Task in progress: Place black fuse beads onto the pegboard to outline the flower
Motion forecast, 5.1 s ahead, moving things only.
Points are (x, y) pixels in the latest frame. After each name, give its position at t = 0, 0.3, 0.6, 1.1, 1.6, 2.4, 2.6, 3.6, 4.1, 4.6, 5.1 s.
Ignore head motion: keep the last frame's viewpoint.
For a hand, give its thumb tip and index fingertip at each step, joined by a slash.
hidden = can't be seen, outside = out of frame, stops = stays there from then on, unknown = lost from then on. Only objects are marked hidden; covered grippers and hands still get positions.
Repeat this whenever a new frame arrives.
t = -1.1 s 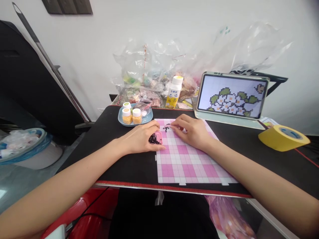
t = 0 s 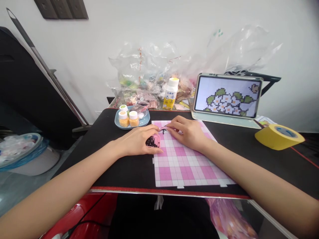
pink tweezers: (168, 128) (169, 125) (165, 134) (163, 134) (167, 128) stops
right hand: (169, 129)/(167, 128) (171, 127)/(168, 126) (168, 135)/(164, 134) (167, 135)/(162, 134) (170, 130)/(165, 129) stops

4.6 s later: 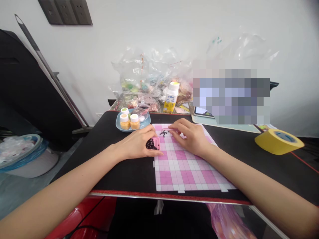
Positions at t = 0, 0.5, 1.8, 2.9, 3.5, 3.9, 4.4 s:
pink tweezers: (170, 129) (169, 131) (168, 131) (164, 137) (163, 137) (170, 132) (169, 133)
right hand: (172, 131)/(170, 130) (171, 132)/(168, 131) (170, 132)/(167, 131) (168, 139)/(162, 137) (166, 139)/(161, 137) (172, 133)/(167, 132) (171, 134)/(168, 134)

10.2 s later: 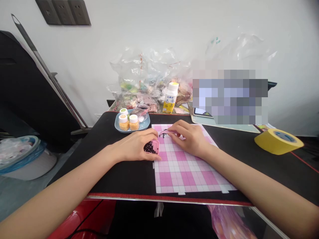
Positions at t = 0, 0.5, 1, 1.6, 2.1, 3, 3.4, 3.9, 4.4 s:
pink tweezers: (169, 132) (165, 141) (163, 141) (168, 136) (172, 131) (171, 134) stops
right hand: (170, 133)/(169, 132) (167, 143)/(164, 141) (166, 142)/(161, 140) (171, 138)/(166, 137) (173, 131)/(173, 132) (170, 135)/(169, 134) stops

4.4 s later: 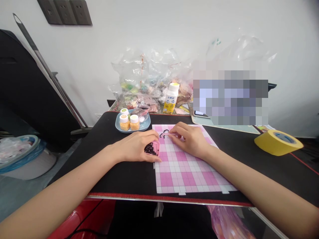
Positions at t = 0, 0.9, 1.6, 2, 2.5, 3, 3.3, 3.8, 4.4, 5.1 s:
pink tweezers: (171, 134) (170, 135) (170, 134) (170, 134) (175, 129) (179, 123) (177, 125) (173, 129) (171, 138) (170, 142)
left hand: (160, 162)/(159, 148) (160, 163)/(159, 148) (161, 162)/(161, 148) (161, 162)/(160, 148) (160, 160)/(159, 146) (158, 159)/(158, 143) (159, 157)/(157, 140) (160, 156)/(157, 140) (167, 157)/(158, 145) (166, 157)/(156, 144)
right hand: (170, 135)/(170, 135) (170, 135)/(169, 135) (170, 135)/(169, 135) (170, 135)/(169, 135) (174, 130)/(173, 131) (179, 124)/(177, 126) (177, 126)/(175, 127) (174, 130)/(171, 130) (172, 138)/(171, 138) (169, 144)/(170, 143)

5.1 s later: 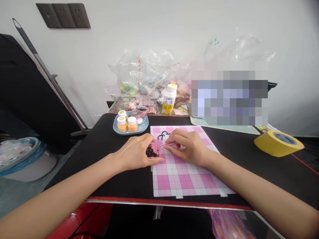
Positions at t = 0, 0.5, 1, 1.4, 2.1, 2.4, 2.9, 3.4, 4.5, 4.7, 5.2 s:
pink tweezers: (167, 145) (166, 146) (166, 144) (166, 144) (171, 136) stops
left hand: (163, 160)/(154, 146) (164, 160)/(154, 147) (163, 160)/(155, 146) (163, 160)/(155, 146) (161, 161)/(156, 147) (158, 164)/(156, 149) (157, 166)/(155, 151) stops
right hand: (166, 147)/(167, 145) (166, 149)/(166, 146) (166, 145)/(167, 143) (166, 145)/(167, 143) (169, 137)/(170, 138) stops

